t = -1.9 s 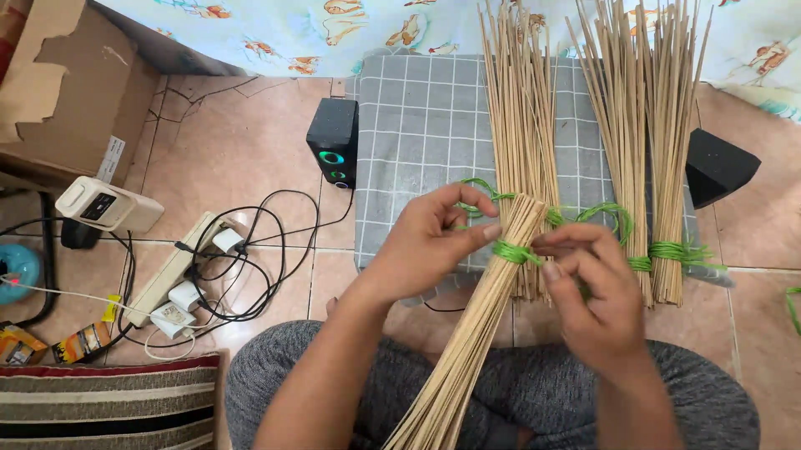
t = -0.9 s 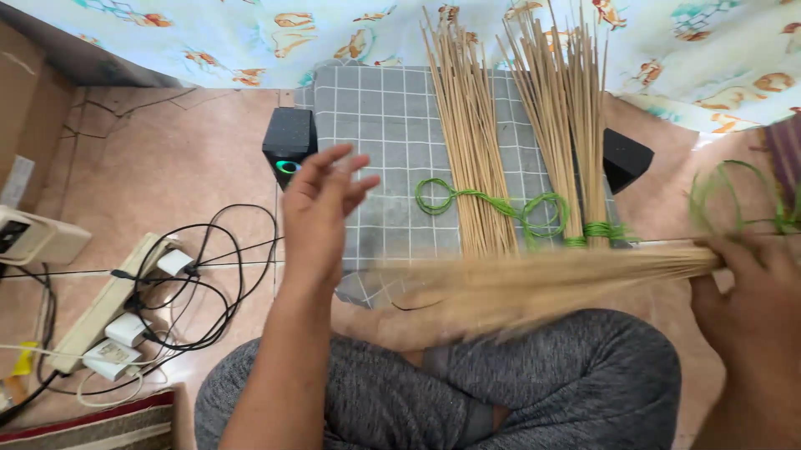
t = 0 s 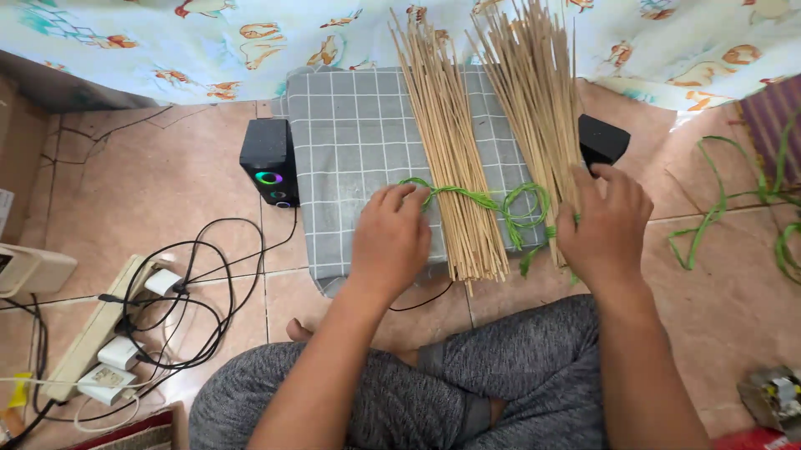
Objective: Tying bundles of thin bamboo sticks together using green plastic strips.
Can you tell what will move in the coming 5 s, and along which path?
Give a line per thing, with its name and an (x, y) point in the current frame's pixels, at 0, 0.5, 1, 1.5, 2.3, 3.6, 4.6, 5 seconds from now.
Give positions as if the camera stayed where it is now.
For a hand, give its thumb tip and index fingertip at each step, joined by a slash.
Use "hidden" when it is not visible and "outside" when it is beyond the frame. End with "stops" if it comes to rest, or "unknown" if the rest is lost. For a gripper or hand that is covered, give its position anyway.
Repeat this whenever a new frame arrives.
green plastic strip: (478, 198) (462, 197) (468, 166) (373, 168) (351, 177) (253, 206) (370, 172) (391, 166)
left hand: (419, 221)/(428, 190) (420, 213)/(413, 199) (368, 164)/(374, 158) (290, 147)/(310, 133) (395, 157)/(427, 139) (173, 158)/(209, 167) (359, 126)/(351, 136) (365, 161)/(349, 131)
right hand: (564, 206)/(567, 170) (511, 218)/(506, 188) (579, 172)/(573, 159) (672, 175)/(660, 173) (436, 131)/(423, 116) (537, 215)/(558, 163) (461, 208)/(500, 179) (450, 232)/(494, 181)

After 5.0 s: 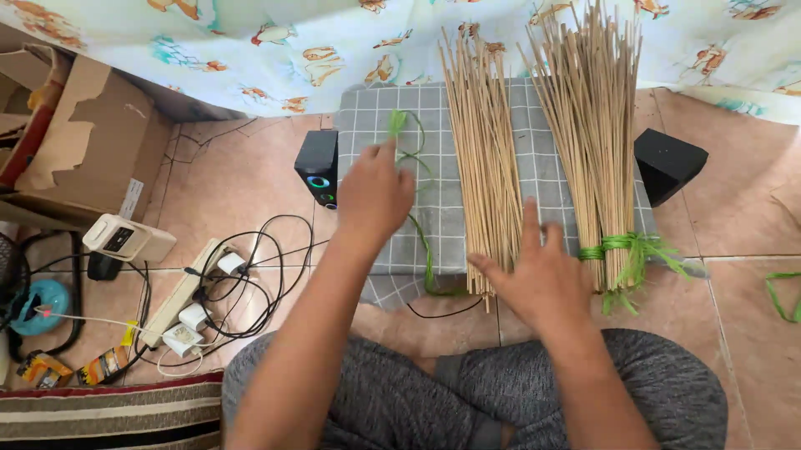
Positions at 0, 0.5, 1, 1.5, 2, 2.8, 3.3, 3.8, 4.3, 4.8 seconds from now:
bundle of thin bamboo sticks: (487, 169) (476, 163) (473, 168) (474, 177) (486, 172) (489, 178) (504, 182) (466, 152) (454, 128) (461, 103)
left hand: (403, 175)/(391, 146) (426, 211)/(414, 188) (444, 221)/(433, 207) (451, 229)/(453, 220) (455, 253)/(467, 238) (446, 252)/(466, 240) (435, 246)/(455, 221) (484, 215)/(491, 188) (498, 223)/(496, 200) (509, 210)/(516, 202)
right hand: (478, 251)/(534, 202) (469, 261)/(517, 210) (477, 275)/(508, 224) (467, 274)/(519, 227) (464, 276)/(504, 228) (474, 276)/(505, 228) (504, 279)/(530, 234) (476, 305)/(482, 246) (459, 295)/(466, 256) (458, 300)/(482, 260)

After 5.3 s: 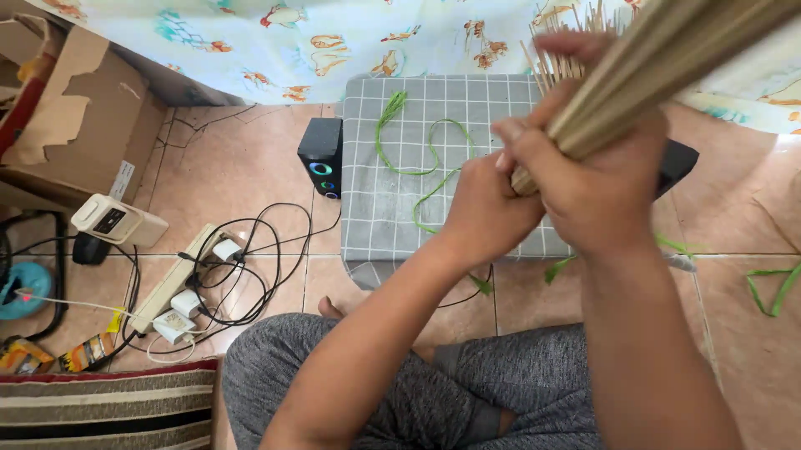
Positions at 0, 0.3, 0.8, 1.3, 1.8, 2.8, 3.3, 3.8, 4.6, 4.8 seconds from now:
bundle of thin bamboo sticks: (638, 75) (567, 59) (589, 62) (589, 68) (580, 69) (595, 158) (603, 265) (595, 272) (601, 257) (611, 256)
left hand: (537, 190)/(534, 174) (511, 189)/(513, 174) (519, 175)/(512, 171) (517, 178)/(509, 184) (520, 184)/(506, 192) (469, 250)/(463, 252) (455, 257)/(459, 257) (380, 170)/(368, 155) (388, 172)/(378, 157) (389, 164)/(379, 145)
right hand: (510, 133)/(551, 41) (467, 136)/(484, 117) (481, 112)/(506, 115) (492, 111)/(501, 118) (484, 119)/(494, 134) (523, 236)/(538, 182) (508, 269)/(514, 262) (529, 259)/(543, 251) (546, 243)/(560, 258) (563, 245)/(574, 241)

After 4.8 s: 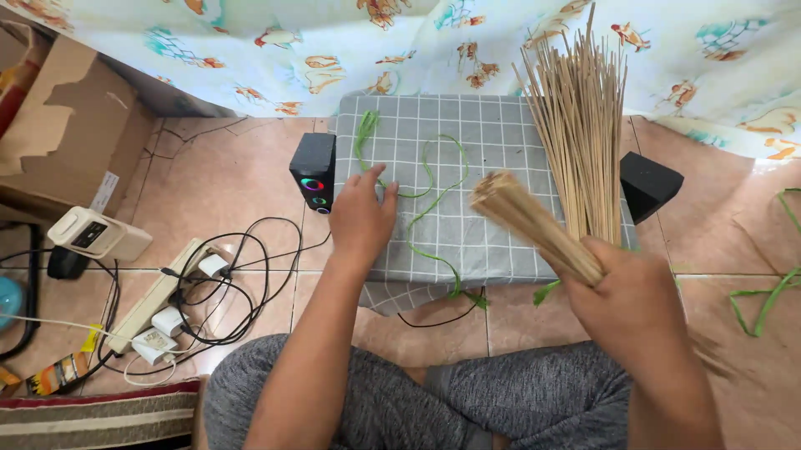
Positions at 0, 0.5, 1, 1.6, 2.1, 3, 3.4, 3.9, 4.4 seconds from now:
bundle of thin bamboo sticks: (613, 285) (634, 295) (415, 132) (343, 134) (366, 194) (322, 279) (358, 275) (356, 217) (366, 224)
green plastic strip: (432, 180) (432, 180) (432, 180) (432, 180) (432, 180) (432, 180) (444, 256) (504, 256) (526, 279)
left hand: (390, 187)/(380, 168) (499, 323)/(497, 299) (476, 222)/(472, 256) (477, 227)/(493, 237) (473, 245)/(453, 206) (410, 243)/(394, 247) (450, 236)/(442, 246) (399, 173)/(398, 187) (416, 187)/(413, 196)
right hand: (566, 273)/(576, 268) (542, 283)/(550, 292) (530, 300)/(547, 259) (461, 288)/(469, 264) (499, 278)/(512, 273) (443, 265)/(440, 251) (459, 295)/(449, 293) (726, 340)/(712, 325) (593, 236)/(598, 226)

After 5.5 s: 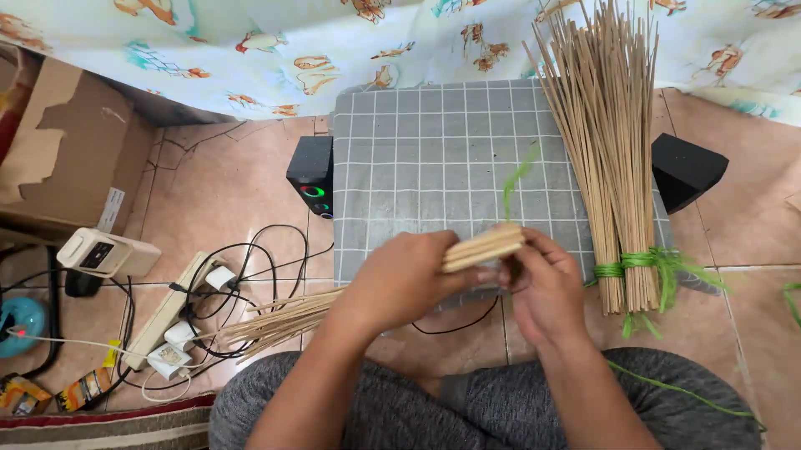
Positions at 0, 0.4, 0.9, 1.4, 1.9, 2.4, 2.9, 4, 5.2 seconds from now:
bundle of thin bamboo sticks: (357, 294) (378, 292) (365, 289) (295, 255) (270, 310) (268, 318) (281, 320) (280, 308) (287, 395)
green plastic strip: (538, 281) (514, 279) (509, 285) (530, 314) (483, 325) (490, 350) (495, 366) (499, 364) (480, 342)
left hand: (478, 276)/(452, 258) (503, 280)/(489, 228) (479, 291)/(476, 271) (481, 282)/(473, 288) (456, 297)/(447, 302) (464, 330)/(451, 328) (466, 348)/(450, 341) (469, 333)/(460, 340) (461, 350)/(445, 333)
right hand: (517, 236)/(509, 228) (492, 264)/(491, 252) (504, 280)/(497, 302) (558, 334)/(549, 318) (503, 409)/(494, 392) (509, 416)/(499, 402) (500, 413)/(491, 393) (538, 449)/(519, 424) (530, 414)/(518, 394)

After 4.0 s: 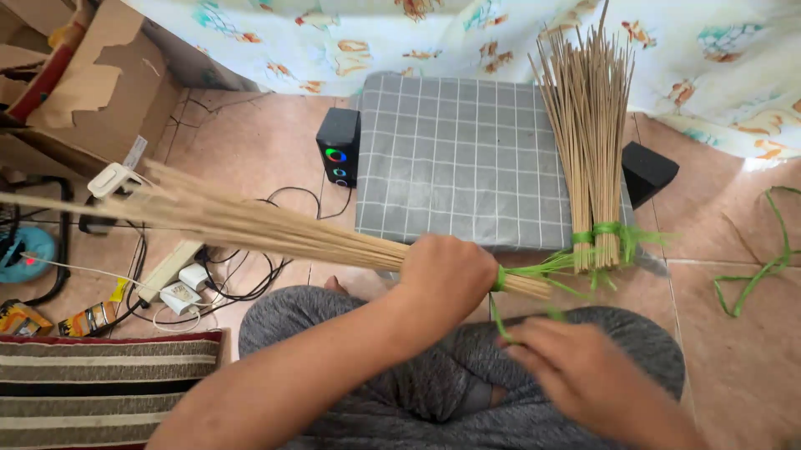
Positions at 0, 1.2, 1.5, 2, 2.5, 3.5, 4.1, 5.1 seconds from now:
bundle of thin bamboo sticks: (313, 240) (327, 295) (357, 306) (435, 346) (451, 299) (452, 284) (452, 292) (443, 300)
green plastic strip: (499, 279) (486, 252) (522, 328) (500, 239) (505, 212) (489, 216) stops
left hand: (470, 272)/(462, 278) (470, 269)/(456, 258) (503, 362)/(483, 320) (500, 246)/(506, 231) (503, 210)/(499, 218) (479, 189)/(475, 208) (502, 210)/(503, 203) (469, 204)/(468, 210)
right hand: (522, 357)/(508, 339) (519, 326)/(510, 309) (535, 294)/(532, 297) (534, 268)/(528, 269) (515, 211)/(520, 223) (529, 203)/(509, 213) (490, 218)/(481, 212) (481, 226)/(479, 217)

